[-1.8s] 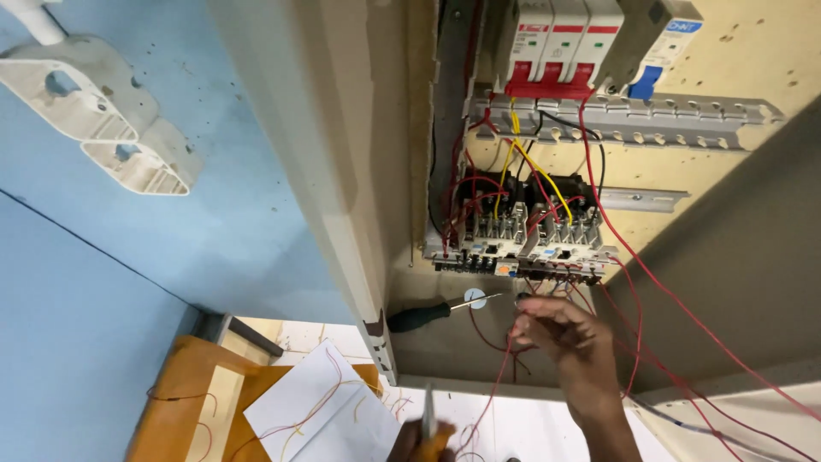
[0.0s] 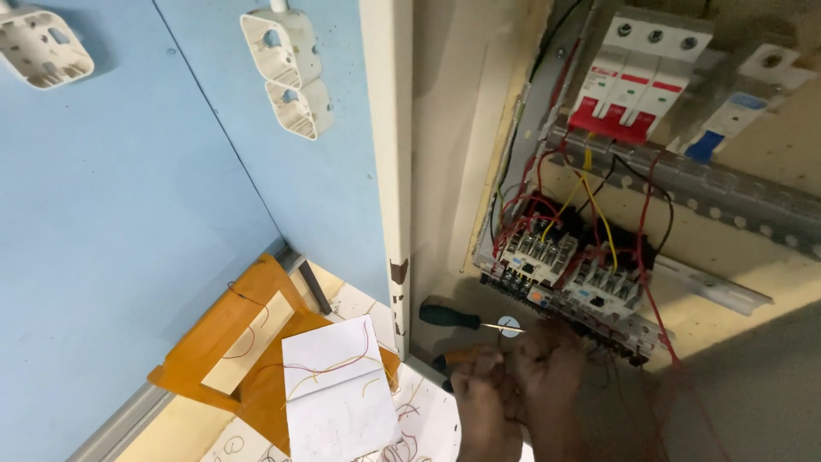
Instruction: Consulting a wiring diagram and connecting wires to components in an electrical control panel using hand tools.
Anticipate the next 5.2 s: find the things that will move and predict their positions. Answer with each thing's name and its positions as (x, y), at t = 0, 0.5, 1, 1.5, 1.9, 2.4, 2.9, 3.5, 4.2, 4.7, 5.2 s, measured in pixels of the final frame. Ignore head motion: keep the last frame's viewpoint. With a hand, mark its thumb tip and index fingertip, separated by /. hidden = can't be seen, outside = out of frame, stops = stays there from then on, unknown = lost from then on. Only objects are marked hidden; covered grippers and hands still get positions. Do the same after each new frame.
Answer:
orange-handled long-nose pliers: (467, 358) (477, 363) (477, 363) (445, 370) (465, 367) (485, 352) (482, 359) (487, 364) stops
thin red wire: hidden (524, 338) (516, 338) (519, 340) (512, 330) (507, 328) (528, 342) (530, 360) (530, 354) (537, 358) (535, 362)
right hand: (532, 341)/(550, 351) (555, 323)/(563, 338) (550, 328)/(523, 333) (539, 344)/(527, 338) (521, 337)/(519, 334) (508, 330)/(517, 328) (528, 356)/(519, 351) (518, 362)/(528, 339) (525, 363)/(531, 345) (527, 371)/(535, 349) (529, 374)/(538, 367)

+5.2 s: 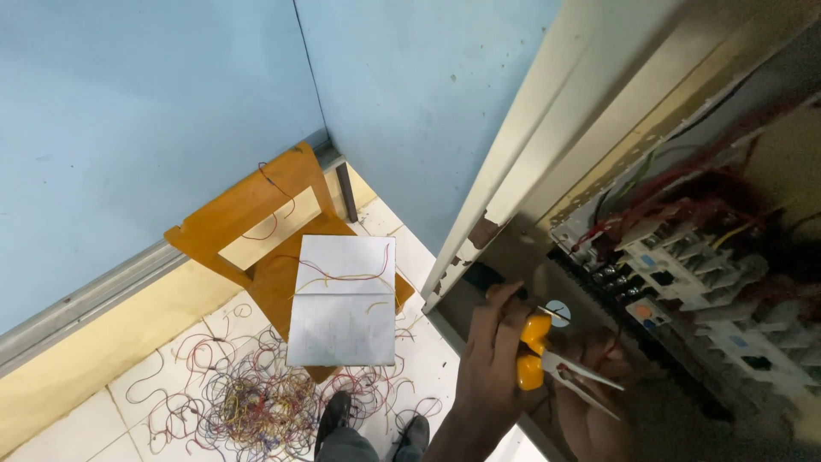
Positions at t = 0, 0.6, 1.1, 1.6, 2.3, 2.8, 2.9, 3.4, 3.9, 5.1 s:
orange-handled long-nose pliers: (536, 354) (533, 344) (534, 345) (540, 340) (531, 332) (536, 331) (535, 330) (526, 334) (478, 332) (450, 311)
thin red wire: (588, 361) (585, 361) (581, 361) (574, 368) (595, 345) (597, 346) (595, 347) (600, 339) (590, 339) (587, 331)
left hand: (548, 340)/(530, 305) (545, 327)/(529, 296) (532, 326)/(536, 295) (531, 319)/(536, 299) (520, 335)/(529, 297) (521, 322)/(542, 288) (521, 323)/(539, 288) (509, 343)/(521, 323) (493, 374)/(487, 326) (552, 328)/(549, 307)
right hand: (577, 371)/(588, 366) (559, 363)/(579, 338) (569, 368)/(586, 370) (555, 349)/(546, 342) (552, 349)/(575, 339) (558, 344)/(580, 347) (556, 344)/(580, 349) (554, 349)/(577, 346) (561, 333)/(579, 336) (554, 324)/(561, 319)

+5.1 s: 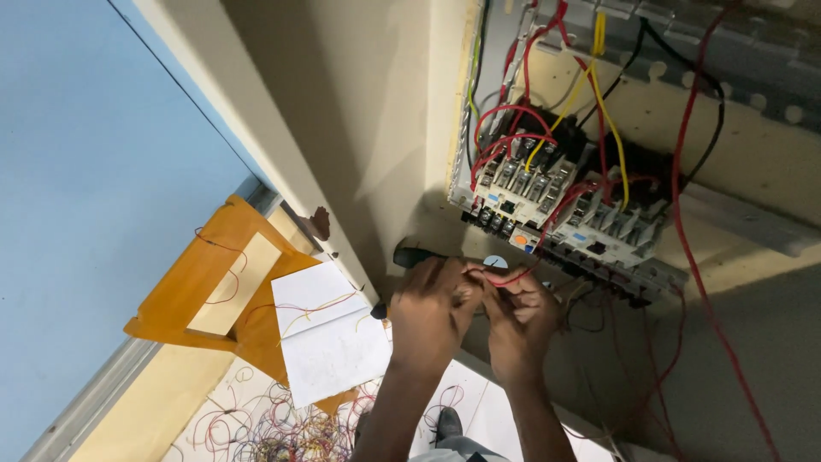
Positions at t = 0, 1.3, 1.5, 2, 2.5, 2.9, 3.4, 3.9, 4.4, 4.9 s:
thin red wire: (507, 278) (482, 256) (507, 263) (541, 275) (558, 280) (556, 273) (555, 266) (546, 273) (547, 269) (541, 285)
left hand: (476, 287)/(465, 270) (481, 265)/(485, 263) (498, 267)/(506, 266) (535, 278)/(533, 283) (533, 276)/(544, 280) (508, 276)/(542, 267) (543, 262)/(543, 263) (541, 264)/(531, 278) (540, 263)/(541, 278) (533, 270)/(530, 286)
right hand: (480, 283)/(484, 276) (491, 337)/(494, 329) (560, 306)/(558, 280) (553, 279)/(536, 273) (567, 280)/(562, 274) (559, 285)/(562, 272) (558, 273)/(571, 266) (541, 284)/(554, 288) (535, 286)/(548, 286) (541, 298)/(552, 302)

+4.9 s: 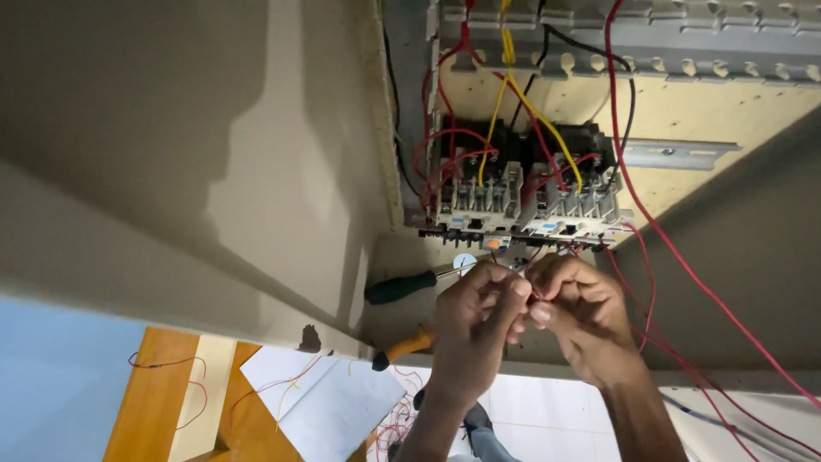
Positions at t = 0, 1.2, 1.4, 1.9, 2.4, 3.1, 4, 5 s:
left hand: (523, 283)/(523, 296) (518, 276)/(510, 301) (525, 275)/(519, 295) (519, 277)/(507, 296) (525, 276)/(502, 305) (519, 270)/(505, 297) (511, 262)/(495, 292) (525, 276)/(515, 295)
right hand: (541, 307)/(551, 305) (509, 301)/(532, 295) (506, 311)/(537, 301) (518, 315)/(547, 308) (517, 305)/(553, 301) (526, 299)/(543, 309) (530, 285)/(560, 335) (547, 281)/(533, 296)

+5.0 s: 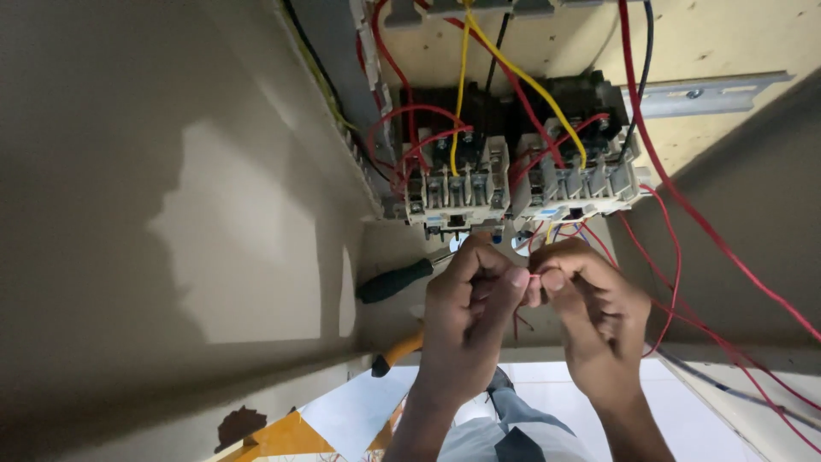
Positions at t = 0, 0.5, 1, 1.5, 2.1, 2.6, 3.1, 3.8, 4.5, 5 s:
thin red wire: (535, 275) (525, 273) (523, 256) (528, 258) (518, 272) (511, 282) (558, 302) (638, 279) (611, 265) (561, 279)
left hand: (521, 268)/(512, 291) (510, 264)/(502, 287) (515, 252)/(499, 285) (515, 254)/(474, 297) (497, 268)/(506, 248) (493, 273)/(492, 307) (553, 302)/(527, 331) (631, 283)/(632, 282) (594, 253)/(603, 251) (553, 283)/(568, 282)
right hand: (549, 271)/(534, 288) (533, 272)/(518, 267) (538, 257)/(521, 267) (533, 251)/(519, 265) (589, 261)/(570, 254) (522, 304)/(515, 288) (553, 313)/(553, 310) (657, 300)/(648, 281) (640, 283)/(632, 270) (568, 301)/(571, 292)

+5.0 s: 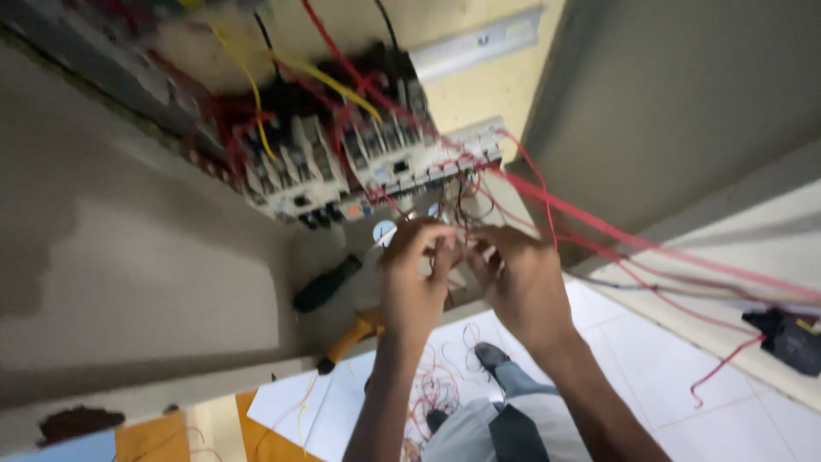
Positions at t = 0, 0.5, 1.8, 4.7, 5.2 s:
thin red wire: (452, 232) (421, 235) (409, 225) (421, 245) (469, 225)
left hand: (443, 237)/(453, 232) (412, 229)/(393, 204) (423, 268)/(424, 251) unknown
right hand: (468, 250)/(467, 242) (434, 272)/(429, 260) (424, 284)/(426, 275) (456, 257)/(456, 281) (482, 247)/(480, 266)

